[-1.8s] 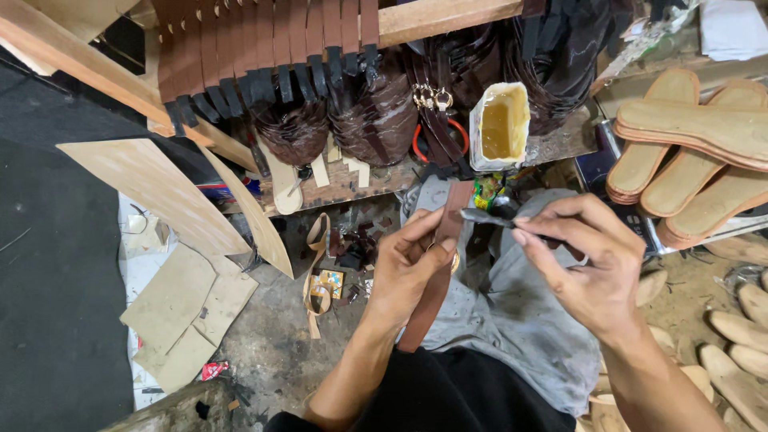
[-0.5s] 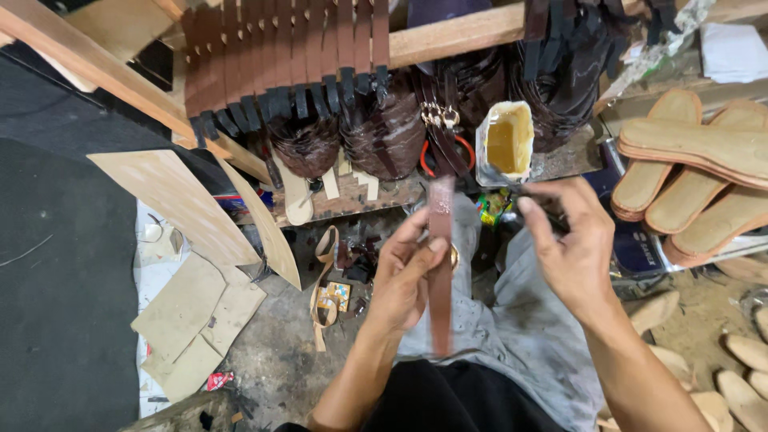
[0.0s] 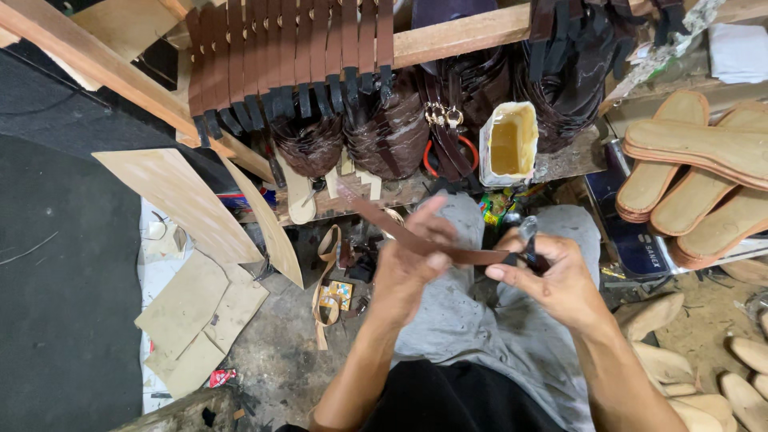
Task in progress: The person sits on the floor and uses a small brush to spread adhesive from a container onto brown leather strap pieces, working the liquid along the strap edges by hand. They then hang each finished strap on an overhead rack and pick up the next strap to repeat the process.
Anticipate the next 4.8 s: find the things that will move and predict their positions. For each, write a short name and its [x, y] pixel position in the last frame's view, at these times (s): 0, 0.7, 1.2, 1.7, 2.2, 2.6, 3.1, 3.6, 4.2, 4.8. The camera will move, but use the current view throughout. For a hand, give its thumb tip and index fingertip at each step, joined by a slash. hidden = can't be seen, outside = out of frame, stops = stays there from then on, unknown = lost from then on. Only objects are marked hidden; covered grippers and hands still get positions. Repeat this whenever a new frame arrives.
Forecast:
small glue brush: [529, 244] [504, 232] [492, 232] [498, 224] [484, 242] [490, 223] [524, 219] [522, 220] [528, 212] [556, 204]
brown leather strap: [422, 245] [390, 231] [384, 233] [381, 230] [396, 231] [397, 228] [368, 137] outside [420, 7] [420, 7]
left hand: [441, 256]/[439, 219] [404, 225]/[413, 221] [401, 228]/[407, 223] [396, 225]/[405, 218] [409, 226]/[415, 222] [410, 229]/[418, 225] [400, 171]/[388, 153] [402, 10]/[397, 3] [443, 88]/[435, 94] [432, 99]/[425, 73]
right hand: [492, 273]/[503, 264] [505, 246]/[517, 216] [495, 241]/[499, 221] [505, 236]/[509, 220] [491, 251]/[494, 234] [495, 242]/[496, 224] [523, 233]/[527, 220] [520, 232]/[521, 218] [528, 235]/[531, 218] [549, 230]/[558, 214]

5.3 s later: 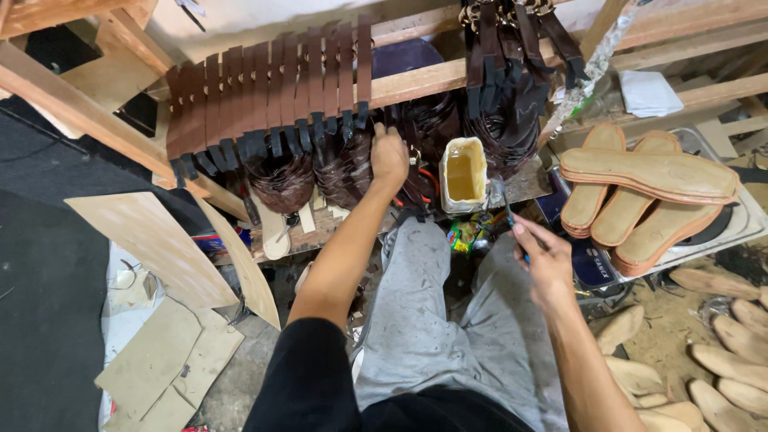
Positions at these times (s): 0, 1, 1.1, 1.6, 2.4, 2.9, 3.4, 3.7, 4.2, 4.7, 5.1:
small glue brush: [511, 220] [511, 206] [530, 237] [474, 252] [482, 248] [454, 286] [472, 252] [466, 259] [455, 254] [449, 267] [458, 258]
brown leather strap: hidden [396, 260] [408, 280] [411, 303] [411, 299] [380, 267] [407, 266] [349, 252] [344, 259] [354, 260] [355, 257]
left hand: [404, 139]/[397, 134] [405, 267]/[404, 254] [420, 272]/[416, 247] [433, 291]/[431, 251] [428, 291]/[425, 249] [371, 247]/[368, 230] [433, 280]/[434, 272] [385, 252]/[389, 244] [372, 256]/[381, 249] [368, 260]/[374, 255] [367, 261]/[374, 258]
right hand: [517, 229]/[514, 218] [521, 220]/[523, 215] [523, 230]/[525, 221] [493, 262]/[496, 251] [495, 260]/[502, 251] [451, 310]/[448, 276] [464, 270]/[470, 263] [473, 271]/[473, 252] [465, 264]/[467, 247] [460, 275]/[461, 260] [463, 272]/[464, 257]

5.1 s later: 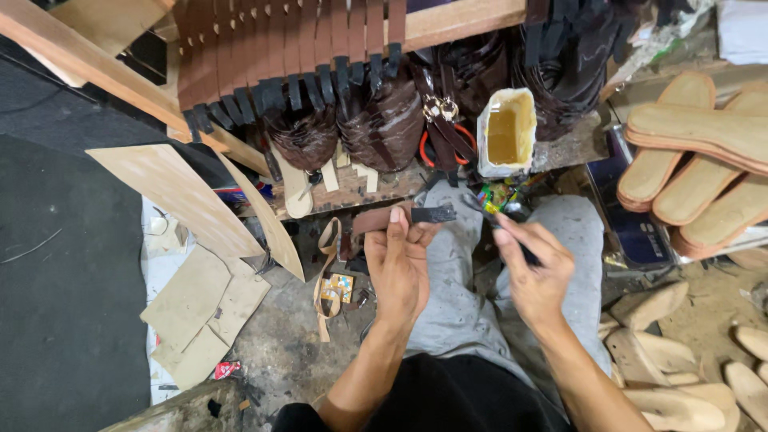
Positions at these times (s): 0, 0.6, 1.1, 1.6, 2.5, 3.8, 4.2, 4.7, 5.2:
small glue brush: [494, 221] [504, 213] [549, 204] [543, 201] [551, 206] [531, 136] [557, 168] [554, 183] [562, 193]
brown leather strap: [384, 218] [380, 221] [436, 68] outside outside stops
brown leather strap: hidden hidden hidden hidden hidden [415, 220] [432, 252] [441, 263] [444, 263]
left hand: [395, 220]/[402, 217] [402, 216]/[410, 211] [435, 125]/[436, 51] [413, 7]/outside [442, 129]/[451, 123] [424, 236]/[416, 222] [440, 237]/[436, 220] [452, 241]/[450, 217] [455, 243]/[455, 217]
right hand: [499, 237]/[502, 220] [514, 225]/[518, 209] [554, 217]/[559, 206] [547, 213]/[551, 203] [555, 219]/[561, 209] [543, 133]/[549, 133] [566, 176]/[575, 167] [563, 194]/[568, 182] [574, 212]/[578, 198]

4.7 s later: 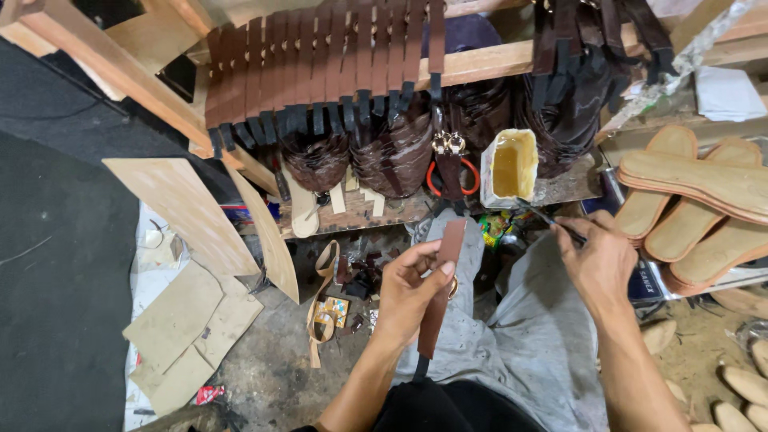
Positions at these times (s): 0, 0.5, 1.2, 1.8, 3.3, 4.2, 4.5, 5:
small glue brush: [547, 220] [555, 229] [544, 253] [542, 249] [539, 251] stops
brown leather strap: [439, 290] [443, 290] [458, 299] [460, 296] [459, 299] stops
left hand: [451, 269]/[450, 246] [454, 271]/[455, 246] [473, 283]/[474, 251] stops
right hand: [555, 230]/[560, 220] [566, 248]/[570, 235] [554, 270]/[563, 251] [557, 265]/[562, 252] [551, 264]/[558, 252] [551, 267]/[557, 254] stops

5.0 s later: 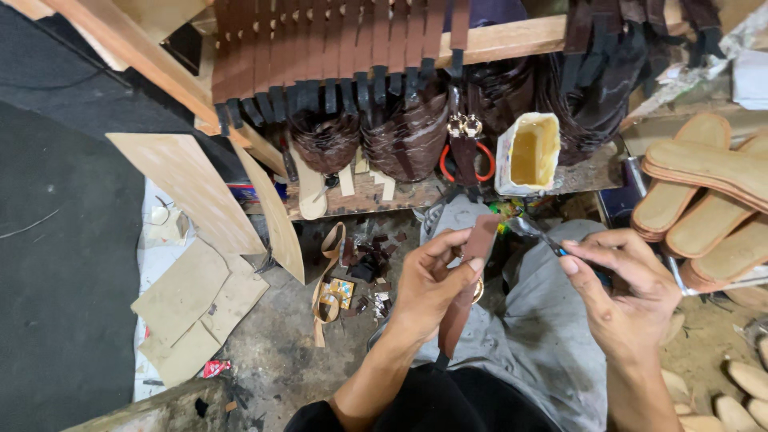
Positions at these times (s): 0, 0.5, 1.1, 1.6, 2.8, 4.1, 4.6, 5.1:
small glue brush: [552, 244] [548, 247] [535, 239] [544, 242] [525, 240] [508, 246] [536, 232] [493, 247]
brown leather strap: [464, 288] [462, 286] [460, 288] [456, 291] [422, 224] [409, 226] [398, 221] [405, 227]
left hand: [479, 266]/[481, 235] [476, 267]/[478, 237] [476, 271]/[477, 234] [469, 266]/[471, 231] [442, 225]/[442, 220] [428, 228]/[425, 221] [422, 221]/[419, 216] [436, 227]/[434, 220]
right hand: [564, 262]/[573, 245] [560, 264]/[571, 245] [554, 250]/[563, 236] [552, 250]/[561, 240] [538, 256]/[540, 233] [518, 265]/[520, 248] [545, 241]/[548, 228] [508, 264]/[511, 247]

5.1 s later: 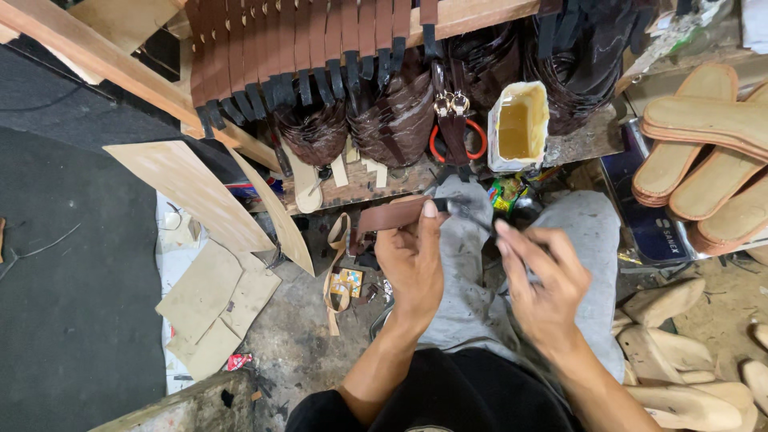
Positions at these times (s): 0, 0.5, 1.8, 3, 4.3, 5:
small glue brush: [490, 228] [551, 204] [545, 218] [539, 223] [575, 220] [557, 232]
brown leather strap: [398, 215] [447, 34] outside outside stops
large bundle of buckled leather straps: [586, 14] [586, 14] [586, 14] outside [513, 338] [500, 333]
left hand: [429, 212]/[427, 206] [438, 71]/[438, 63] [413, 15]/[406, 12] outside [497, 365]/[518, 289] [461, 142]/[435, 118]
right hand: [506, 244]/[507, 227] [561, 219]/[566, 206] [554, 234]/[561, 220] [545, 238]/[551, 225] [579, 241]/[576, 232] [560, 248]/[559, 238]

